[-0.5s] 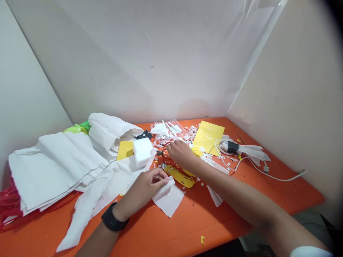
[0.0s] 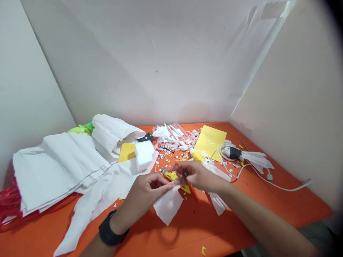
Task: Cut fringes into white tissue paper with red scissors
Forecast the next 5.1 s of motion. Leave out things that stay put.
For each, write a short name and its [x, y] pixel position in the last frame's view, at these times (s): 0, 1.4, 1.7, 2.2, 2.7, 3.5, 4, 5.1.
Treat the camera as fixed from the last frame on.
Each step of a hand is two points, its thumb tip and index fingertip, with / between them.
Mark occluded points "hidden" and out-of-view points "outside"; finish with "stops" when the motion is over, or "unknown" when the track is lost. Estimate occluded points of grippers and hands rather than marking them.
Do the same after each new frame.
small white tissue paper sheet: [168, 204] [167, 206] [166, 196] [165, 188] [162, 178] [155, 180] [167, 182] [170, 182]
red-handled scissors: [186, 178] [191, 175] [192, 174] [196, 169] [196, 160] [192, 167] [188, 172] [197, 169]
left hand: [172, 184]/[167, 189] [178, 185]/[176, 190] [173, 178]/[174, 176] [168, 174]/[170, 169] [166, 174]/[165, 166] [154, 169]/[155, 161] [163, 171]/[165, 164] [160, 176]/[162, 174]
right hand: [172, 181]/[174, 177] [176, 176]/[176, 180] [178, 170]/[183, 176] [187, 171]/[183, 171] [197, 155]/[177, 163] [188, 177]/[180, 171] [173, 179]/[181, 180] [185, 176]/[180, 169]

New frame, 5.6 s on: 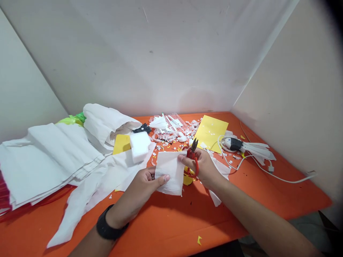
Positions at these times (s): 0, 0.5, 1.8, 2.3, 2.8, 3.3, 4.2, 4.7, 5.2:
small white tissue paper sheet: [169, 173] [171, 170] [166, 201] [166, 170] [164, 172] [159, 171] [149, 160] [152, 161] [153, 161]
red-handled scissors: [192, 158] [194, 155] [183, 170] [192, 156] [185, 162] [182, 166] [171, 193] [173, 189] [174, 188]
left hand: [171, 175]/[173, 170] [171, 177]/[172, 171] [172, 186]/[174, 187] [165, 166]/[164, 159] [170, 171]/[171, 163] [165, 166]/[162, 165] [153, 160]/[149, 160] [156, 161]/[151, 165] [156, 162]/[152, 164]
right hand: [178, 159]/[186, 160] [180, 154]/[185, 156] [170, 182]/[175, 178] [177, 156]/[181, 158] [170, 164]/[173, 164] [167, 171]/[170, 168] [154, 196]/[165, 205] [158, 186]/[166, 198] [159, 185]/[167, 197]

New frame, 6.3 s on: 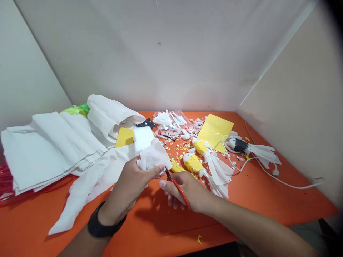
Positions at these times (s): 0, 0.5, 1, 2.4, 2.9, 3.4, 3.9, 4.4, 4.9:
small white tissue paper sheet: [154, 157] [154, 157] [163, 176] [165, 200] [167, 198] stops
red-handled scissors: [176, 186] [176, 186] [177, 146] [174, 147] stops
yellow utility knife: [177, 168] [177, 168] [177, 168] [186, 165] [198, 186] [176, 200] [174, 191] [177, 196] [176, 196]
left hand: [166, 165]/[159, 160] [165, 164]/[159, 159] [165, 172]/[158, 184] [160, 205]/[169, 188] [168, 200]/[166, 182] [166, 201]/[166, 187] [161, 200]/[166, 189] stops
right hand: [160, 182]/[168, 196] [160, 182]/[169, 196] [180, 155]/[183, 150] [191, 175]/[190, 179] [203, 195]/[194, 176] [194, 237]/[176, 195] [189, 229]/[175, 189] [193, 246]/[174, 195] [189, 238]/[172, 193]

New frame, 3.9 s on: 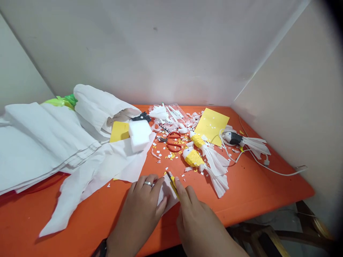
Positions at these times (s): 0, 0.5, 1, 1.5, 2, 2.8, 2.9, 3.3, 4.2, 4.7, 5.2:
small white tissue paper sheet: [167, 194] [167, 193] [167, 193] [169, 192] [169, 193] [168, 193] [168, 193] [168, 193] [171, 203] [181, 166] [180, 175]
yellow utility knife: [174, 183] [177, 189] [176, 188] [176, 188] [177, 191] [177, 191] [177, 191] [179, 195] [174, 151] stops
left hand: [161, 193]/[165, 183] [161, 193]/[166, 184] [162, 192]/[166, 182] [161, 191]/[166, 178] [162, 192]/[167, 178] [162, 191]/[167, 180] [162, 191]/[167, 180] [164, 191]/[167, 180] [178, 175]/[175, 181] [170, 152]/[168, 155] [171, 153]/[168, 163]
right hand: [190, 219]/[174, 181] [194, 234]/[173, 187] [190, 227]/[172, 186] [188, 228]/[171, 190] [190, 232]/[172, 192] [191, 233]/[173, 191] [190, 233]/[172, 190] [194, 233]/[175, 195] [178, 161]/[170, 150] [188, 142]/[176, 155] [175, 163]/[177, 165]

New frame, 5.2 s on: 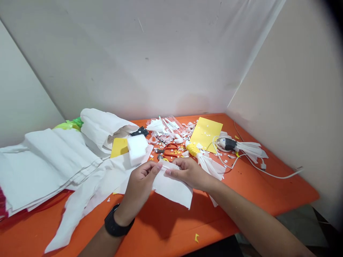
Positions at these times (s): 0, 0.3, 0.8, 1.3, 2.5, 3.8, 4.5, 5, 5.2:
small white tissue paper sheet: [173, 185] [172, 183] [141, 162] [159, 202] [163, 192] [148, 168] [151, 169] [154, 167] [156, 167]
red-handled scissors: [169, 151] [169, 151] [169, 151] [169, 151] [169, 151] [167, 149] [190, 137] [178, 164] [179, 166]
left hand: [163, 164]/[162, 174] [160, 164]/[160, 170] [129, 150]/[127, 152] [160, 176]/[154, 185] [167, 174]/[170, 174] [148, 155]/[148, 151] [149, 155]/[149, 152] [150, 157]/[149, 152] [156, 159]/[155, 152]
right hand: [166, 174]/[170, 176] [166, 173]/[172, 176] [181, 148]/[182, 158] [172, 164]/[174, 168] [168, 164]/[172, 168] [170, 155]/[170, 154] [180, 139]/[182, 141] [167, 165]/[170, 168] [164, 172]/[170, 168]

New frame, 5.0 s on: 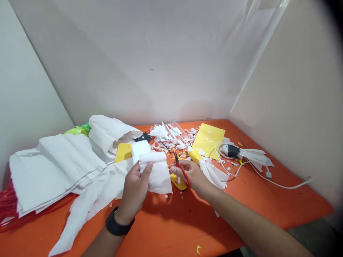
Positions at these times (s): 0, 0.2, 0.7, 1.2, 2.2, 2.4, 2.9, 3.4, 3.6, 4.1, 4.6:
small white tissue paper sheet: [156, 173] [159, 173] [159, 170] [160, 174] [164, 179] [161, 176] [160, 175] [160, 175] [162, 176] [162, 178] [159, 174]
left hand: [153, 163]/[152, 157] [159, 165]/[158, 158] [155, 163]/[157, 160] [149, 163]/[154, 157] [170, 175]/[168, 172] [167, 172]/[165, 167] [163, 169]/[161, 170] [163, 169]/[160, 170] [164, 169]/[161, 170] [164, 170]/[161, 171] [162, 167]/[158, 168]
right hand: [169, 171]/[172, 174] [166, 179]/[172, 174] [168, 177]/[175, 180] [174, 173]/[179, 174] [172, 178]/[175, 171] [170, 179]/[174, 174] [170, 174]/[174, 172] [168, 172]/[173, 170] [168, 172]/[173, 171] [169, 171]/[174, 170] [168, 172]/[171, 175]

